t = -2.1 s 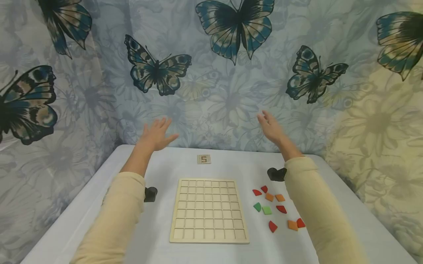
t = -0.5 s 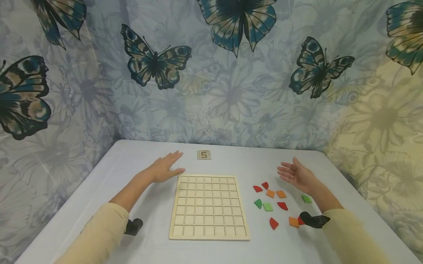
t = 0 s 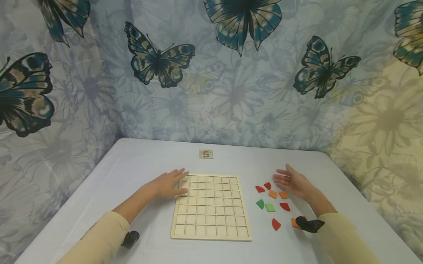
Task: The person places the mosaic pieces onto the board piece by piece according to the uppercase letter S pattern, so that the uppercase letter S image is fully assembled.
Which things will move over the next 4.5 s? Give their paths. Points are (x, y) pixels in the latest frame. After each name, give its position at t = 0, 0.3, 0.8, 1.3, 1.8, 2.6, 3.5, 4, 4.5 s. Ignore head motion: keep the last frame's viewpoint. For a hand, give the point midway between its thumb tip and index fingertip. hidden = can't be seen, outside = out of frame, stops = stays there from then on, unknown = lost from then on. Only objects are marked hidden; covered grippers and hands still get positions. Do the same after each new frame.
red quarter-circle tile: (268, 186) (268, 186) (268, 186) (268, 185) (268, 184) (265, 177) (249, 176) (239, 176) (231, 178)
right hand: (287, 167) (282, 171) (276, 179) (274, 183) (272, 182) (271, 177) (254, 174) (244, 175) (237, 176)

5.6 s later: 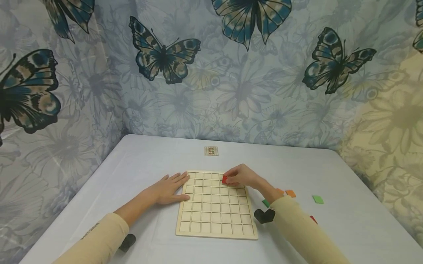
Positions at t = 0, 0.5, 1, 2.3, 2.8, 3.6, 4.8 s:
right hand: (231, 180) (230, 180) (229, 180) (271, 164) (287, 170) (298, 177) (301, 190)

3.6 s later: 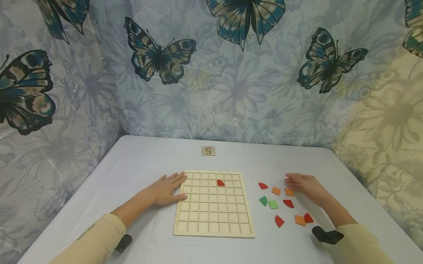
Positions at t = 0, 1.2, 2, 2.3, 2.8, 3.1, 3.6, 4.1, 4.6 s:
orange square tile: (289, 192) (289, 192) (289, 192) (288, 191) (288, 187) (285, 183) (272, 178) (257, 175) (242, 175)
right hand: (294, 175) (296, 188) (291, 190) (291, 190) (291, 188) (289, 181) (277, 177) (262, 172) (246, 171)

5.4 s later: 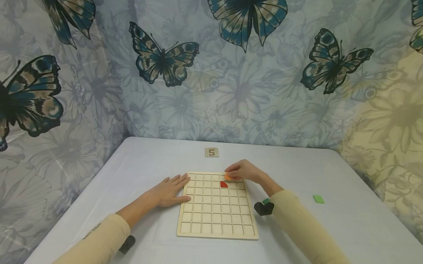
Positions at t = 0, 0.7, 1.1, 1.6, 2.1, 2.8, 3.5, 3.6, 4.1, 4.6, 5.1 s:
orange square tile: (229, 177) (217, 179) (216, 179) (216, 181) stops
right hand: (232, 173) (221, 177) (220, 177) (220, 178) (220, 178) (221, 176) (219, 174) (219, 175) (219, 178) (218, 178) (224, 167)

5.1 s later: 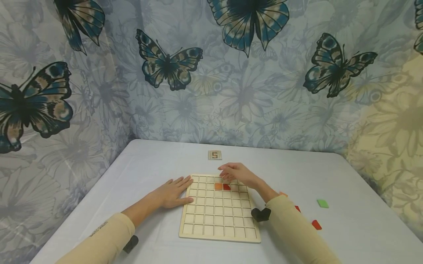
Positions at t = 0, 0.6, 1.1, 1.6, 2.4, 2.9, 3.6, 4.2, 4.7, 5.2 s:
red quarter-circle tile: (270, 190) (270, 190) (270, 190) (270, 190) (270, 190) (270, 190) (269, 190) (271, 187) (265, 181) (252, 177)
right hand: (227, 169) (245, 157) (262, 156) (272, 162) (274, 179) (273, 188) (271, 190) (270, 188) (266, 179) (254, 176)

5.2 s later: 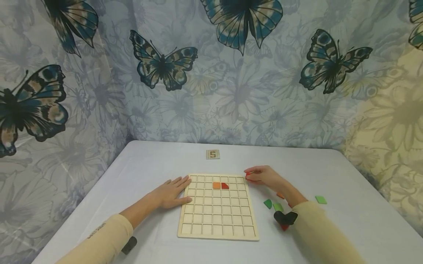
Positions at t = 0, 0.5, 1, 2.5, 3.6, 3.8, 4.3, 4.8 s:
red quarter-circle tile: (249, 175) (240, 176) (230, 177) (213, 182) (208, 183) stops
right hand: (252, 175) (243, 174) (233, 175) (216, 179) (210, 177) stops

